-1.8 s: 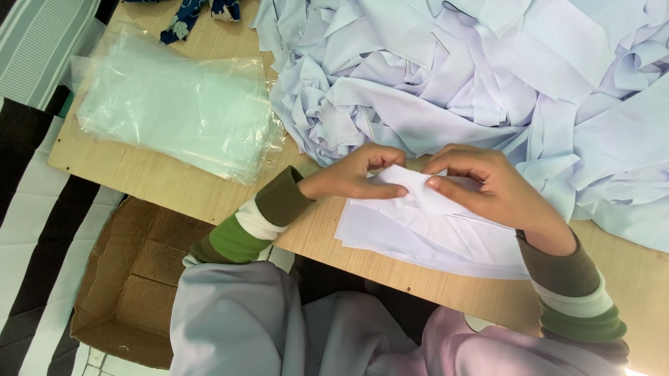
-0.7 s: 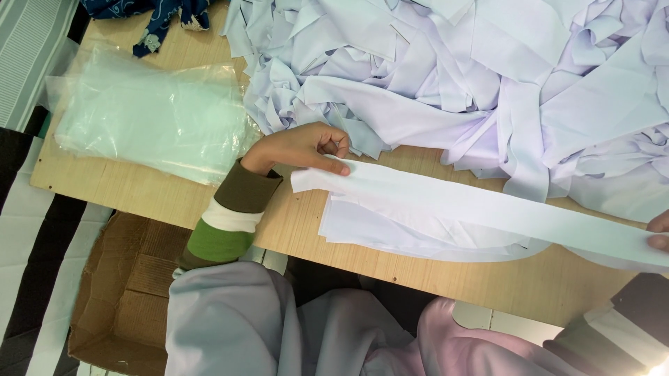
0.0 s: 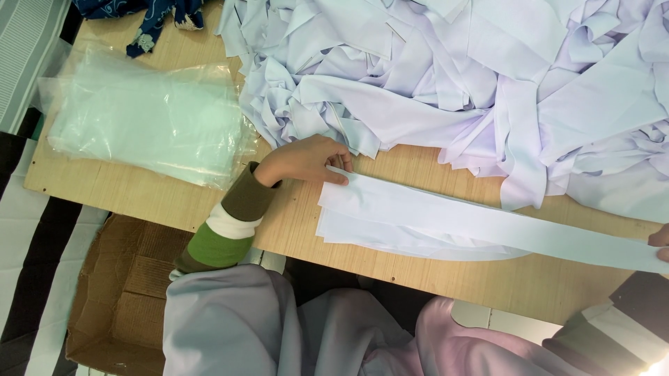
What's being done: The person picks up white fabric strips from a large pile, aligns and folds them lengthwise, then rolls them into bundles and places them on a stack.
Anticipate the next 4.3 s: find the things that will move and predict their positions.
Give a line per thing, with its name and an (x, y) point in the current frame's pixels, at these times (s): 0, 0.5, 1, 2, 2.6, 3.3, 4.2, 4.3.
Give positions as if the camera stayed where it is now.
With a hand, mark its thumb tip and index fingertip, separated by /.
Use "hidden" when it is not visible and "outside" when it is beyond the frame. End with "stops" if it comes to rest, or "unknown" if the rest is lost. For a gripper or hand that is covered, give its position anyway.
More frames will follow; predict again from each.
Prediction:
long narrow white fabric strip: (491, 225) (481, 224) (428, 214) (478, 215) (485, 215) (477, 221) (463, 220) (463, 220)
left hand: (348, 183)/(347, 173) (344, 189)/(343, 173) (378, 219)/(378, 207) (436, 220)/(437, 220) (438, 214)/(439, 222) (423, 217)/(437, 216) (390, 226)/(389, 224) (387, 222)/(384, 222)

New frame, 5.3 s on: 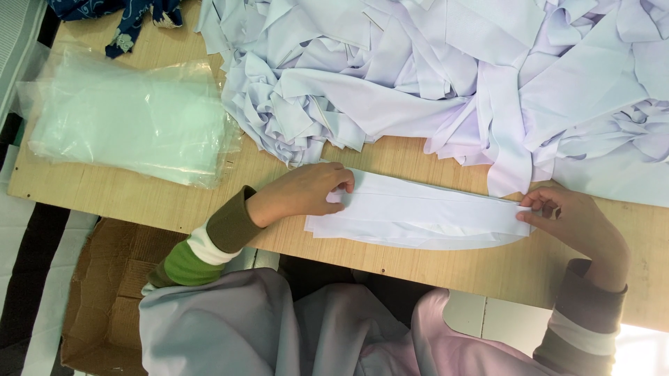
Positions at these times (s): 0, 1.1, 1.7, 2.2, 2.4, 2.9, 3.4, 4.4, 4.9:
long narrow white fabric strip: (429, 204) (402, 198) stops
wide white fabric strip: (374, 103) (374, 103) (403, 116) (468, 149) (442, 112) (475, 106) (531, 113) (463, 146) (442, 98)
left hand: (340, 208)/(345, 195) (405, 120)/(412, 93) (395, 117)/(396, 109) (400, 120)/(420, 93) (384, 100)/(377, 57) (348, 147)/(343, 146) (346, 99)/(356, 91) (385, 112)/(382, 112) (342, 52)/(341, 54)
right hand: (521, 214)/(524, 209) (427, 105)/(439, 80) (421, 131)/(422, 109) (408, 153)/(406, 145) (425, 143)/(421, 122) (553, 113)/(562, 101) (648, 95)/(636, 72) (585, 112)/(580, 112) (622, 101)/(621, 104)

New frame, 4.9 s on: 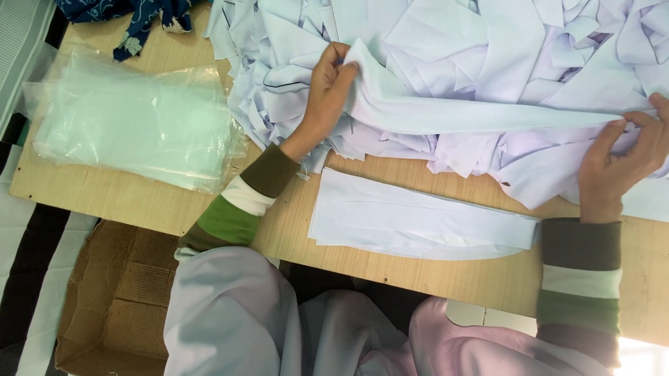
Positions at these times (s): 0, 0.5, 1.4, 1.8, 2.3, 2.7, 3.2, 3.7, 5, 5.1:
wide white fabric strip: (460, 116) (439, 128) (437, 129) (397, 170) (408, 171) (430, 203) (431, 212) (440, 218) (446, 219) (446, 220)
left hand: (353, 63)/(352, 66) (332, 57)/(325, 63) (314, 98)/(309, 98) (364, 160)/(383, 156) (336, 130)/(338, 131) (320, 155)/(324, 152) (332, 190)/(328, 180) (335, 199)/(317, 196) (334, 204)/(324, 184) (334, 205)/(324, 184)
right hand: (626, 118)/(625, 121) (609, 122)/(601, 118) (551, 146)/(552, 117) (444, 173)/(438, 127) (473, 191)/(458, 187) (536, 227)/(534, 231) (524, 226)/(535, 230) (546, 227)/(541, 218) (555, 229)/(554, 212) (557, 228)/(556, 213)

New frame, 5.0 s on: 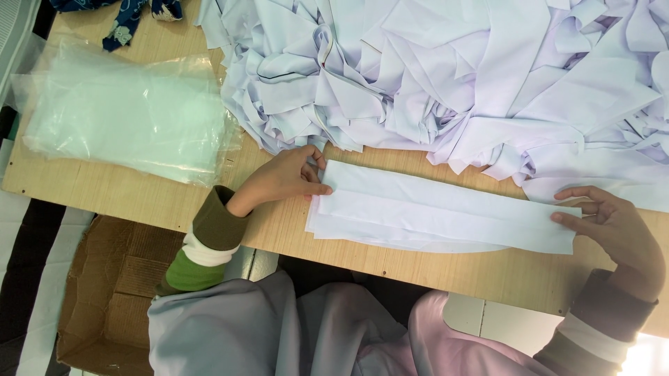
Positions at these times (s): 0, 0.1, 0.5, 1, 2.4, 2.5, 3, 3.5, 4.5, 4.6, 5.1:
wide white fabric strip: (444, 209) (444, 210) (447, 211) (437, 211) (422, 211) (419, 211) (419, 208) (420, 211) (415, 215) stops
left hand: (330, 194)/(320, 174) (331, 196)/(320, 174) (330, 196)/(323, 189) (337, 215)/(338, 206) (310, 212)/(311, 209) (307, 213)/(308, 209) (320, 193)/(311, 182) (315, 194)/(317, 174) (306, 190)/(308, 198) (305, 193)/(307, 201) (304, 196)/(303, 211)
right hand: (555, 218)/(555, 202) (556, 218)/(556, 203) (560, 215)/(559, 207) (543, 226)/(543, 228) (524, 220)/(530, 212) (518, 222)/(529, 210) (515, 220)/(530, 204) (521, 225)/(531, 205) (524, 226)/(524, 220) (524, 218)/(525, 212) (519, 214)/(517, 209)

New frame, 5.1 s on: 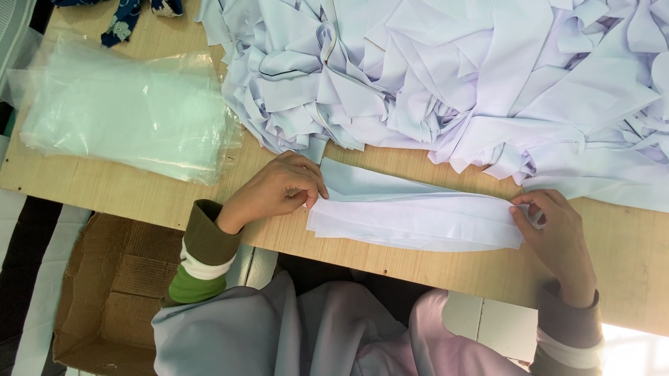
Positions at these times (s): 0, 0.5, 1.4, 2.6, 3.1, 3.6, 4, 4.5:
wide white fabric strip: (418, 213) (421, 209) (426, 209) (422, 208) (401, 199) stops
left hand: (306, 192)/(305, 207) (309, 183)/(315, 194) (327, 180)/(329, 162) (351, 220)/(359, 175) (352, 228)/(364, 181) (349, 216)/(357, 175) (343, 99)/(349, 61) (349, 118)/(356, 101)
right hand: (517, 211)/(515, 206) (536, 224)/(535, 221) (533, 222)/(544, 208) (496, 228)/(495, 196) (495, 234)/(500, 200) (479, 230)/(481, 200) (384, 130)/(380, 104) (375, 107)/(374, 97)

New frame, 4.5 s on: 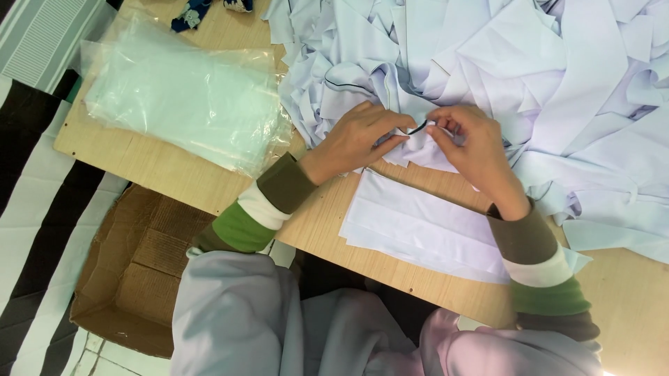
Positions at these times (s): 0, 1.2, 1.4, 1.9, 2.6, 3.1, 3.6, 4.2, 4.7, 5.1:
curved white fabric piece: (418, 136) (461, 118) (473, 131) (459, 196) (420, 239) (418, 238) (426, 238) (426, 238) (426, 238) hidden
curved white fabric piece: hidden hidden hidden (475, 146) (475, 146) (475, 146) (475, 146) (475, 145) (443, 205) (423, 223)
left hand: (404, 135)/(416, 121) (371, 92)/(367, 106) (395, 117)/(374, 133) (378, 166)/(370, 169) (357, 218)/(347, 212) (383, 235)/(401, 206) (382, 235)/(399, 205) (426, 143)/(418, 133) (390, 193)/(386, 177) (373, 196)/(360, 193)
right hand: (430, 128)/(431, 118) (552, 132)/(558, 123) (566, 127)/(567, 131) (550, 214)/(546, 211) (487, 258)/(489, 243) (447, 265)/(436, 236) (451, 263)/(441, 230) (533, 155)/(538, 140) (515, 237)/(519, 218) (487, 248)/(488, 238)

